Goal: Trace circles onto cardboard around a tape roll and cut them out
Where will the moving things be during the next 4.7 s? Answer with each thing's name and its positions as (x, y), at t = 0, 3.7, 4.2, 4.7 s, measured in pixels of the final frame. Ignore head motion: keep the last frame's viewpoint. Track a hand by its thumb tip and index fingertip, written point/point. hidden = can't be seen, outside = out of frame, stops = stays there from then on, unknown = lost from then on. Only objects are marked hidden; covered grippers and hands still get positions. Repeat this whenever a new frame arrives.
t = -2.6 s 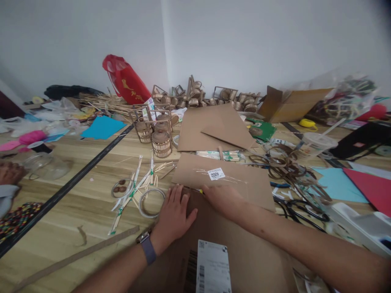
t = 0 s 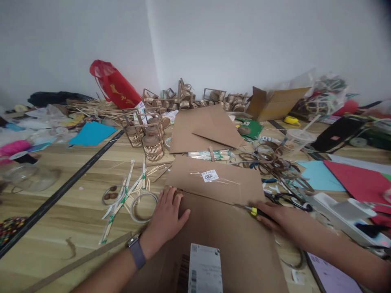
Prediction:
yellow and black utility knife: (258, 212) (286, 158) (259, 149) (257, 142)
flattened cardboard box with white labels: (214, 230) (219, 201) (213, 192) (214, 195)
right hand: (258, 212)/(249, 207) (267, 138)/(266, 139) (246, 137)/(246, 136) (249, 144)/(253, 140)

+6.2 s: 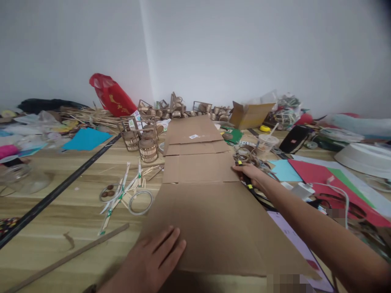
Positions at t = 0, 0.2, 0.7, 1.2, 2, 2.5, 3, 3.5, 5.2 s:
yellow and black utility knife: (244, 175) (243, 173) (265, 156) (260, 163) (256, 201) (211, 246) (225, 255) stops
flattened cardboard box with white labels: (205, 191) (204, 190) (211, 173) (203, 152) (203, 157) (189, 162) (186, 159) (200, 154) (166, 200)
left hand: (159, 251)/(184, 242) (164, 253)/(185, 245) (158, 221)/(182, 214) (145, 165)/(152, 159) (162, 193)/(159, 177) (153, 193)/(150, 178) (146, 193)/(143, 178) (143, 184)/(141, 175) unknown
right hand: (229, 164)/(229, 165) (228, 162)/(227, 163) (251, 144)/(250, 145) (256, 143)/(254, 144) (248, 177)/(252, 179) (206, 259)/(204, 243) (250, 174)/(246, 174) (266, 173)/(264, 173) (231, 209)/(239, 222)

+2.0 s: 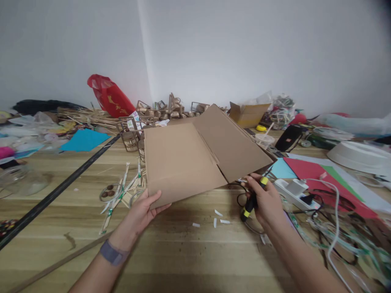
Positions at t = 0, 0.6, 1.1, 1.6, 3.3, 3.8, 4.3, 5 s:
yellow and black utility knife: (254, 198) (211, 243) (224, 250) (224, 250) (224, 250) (229, 252) (201, 176) (198, 177)
flattened cardboard box with white labels: (202, 156) (188, 162) (185, 158) (199, 154) (166, 200) (168, 200) (171, 202) (178, 205)
left hand: (163, 191)/(159, 177) (154, 191)/(150, 177) (147, 192)/(143, 178) (144, 183)/(142, 174) unknown
right hand: (245, 175)/(249, 176) (207, 255)/(204, 240) (248, 172)/(244, 173) (263, 171)/(260, 171) (230, 206)/(238, 219) (237, 270)/(225, 258) (190, 173)/(193, 175) (188, 179)/(190, 175)

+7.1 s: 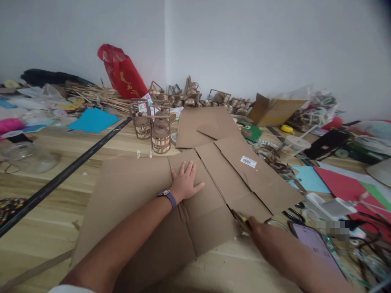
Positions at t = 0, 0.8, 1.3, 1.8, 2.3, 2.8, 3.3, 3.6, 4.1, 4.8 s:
yellow and black utility knife: (244, 222) (214, 175) (209, 170) (211, 175) (220, 188) (281, 239) (311, 168) (311, 185) (229, 204) (236, 208)
flattened cardboard box with white labels: (189, 205) (190, 202) (190, 201) (190, 203) (189, 202) (190, 199) (213, 164) (215, 169) (213, 169) (211, 178)
left hand: (203, 183)/(196, 165) (203, 183)/(196, 166) (204, 182)/(197, 166) (204, 182)/(195, 165) (202, 182)/(194, 165) (217, 242)/(217, 215) (195, 189)/(195, 178) (202, 200)/(203, 190) (212, 189)/(204, 191) (204, 211)/(203, 200)
right hand: (260, 233)/(249, 232) (204, 175)/(208, 171) (201, 176)/(204, 171) (206, 184)/(209, 179) (217, 193)/(220, 193) (266, 212)/(264, 212) (286, 151)/(281, 149) (289, 169)/(286, 172) (236, 206)/(224, 199) (246, 207)/(233, 201)

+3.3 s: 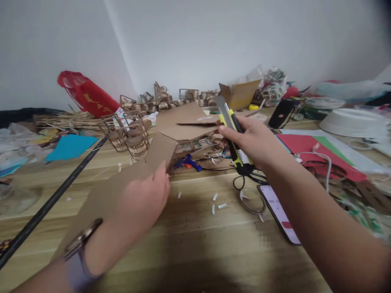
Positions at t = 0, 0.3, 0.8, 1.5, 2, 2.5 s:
yellow and black utility knife: (234, 137) (239, 150) (206, 186) (211, 188) (247, 235) (216, 195)
flattened cardboard box with white labels: (165, 155) (167, 158) (162, 159) (165, 166) (168, 202) (168, 208)
left hand: (157, 180)/(160, 172) (161, 186)/(166, 179) (160, 174)/(161, 178) (156, 193)/(164, 186) (171, 250)/(183, 227) (182, 218)/(180, 207)
right hand: (218, 129)/(216, 128) (224, 142)/(225, 145) (212, 186)/(202, 183) (219, 184)/(209, 183) (260, 231)/(246, 236) (197, 182)/(200, 190)

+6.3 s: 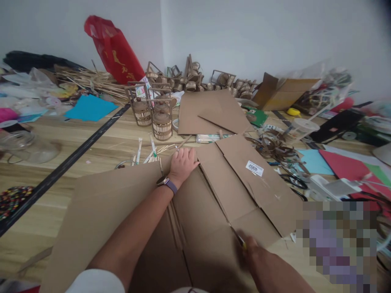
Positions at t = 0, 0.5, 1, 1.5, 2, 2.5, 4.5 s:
yellow and black utility knife: (243, 243) (234, 222) (230, 221) (262, 252) (284, 257) (316, 265) (385, 156)
flattened cardboard box with white labels: (185, 213) (183, 211) (183, 212) (183, 211) (181, 206) (190, 205) (274, 162)
left hand: (197, 162)/(192, 151) (197, 161)/(191, 150) (197, 162)/(191, 151) (196, 161)/(190, 151) (198, 168)/(199, 166) (218, 178)/(214, 180) unknown
right hand: (239, 246)/(240, 250) (238, 227)/(234, 227) (248, 240)/(234, 227) (255, 253)/(247, 244) unknown

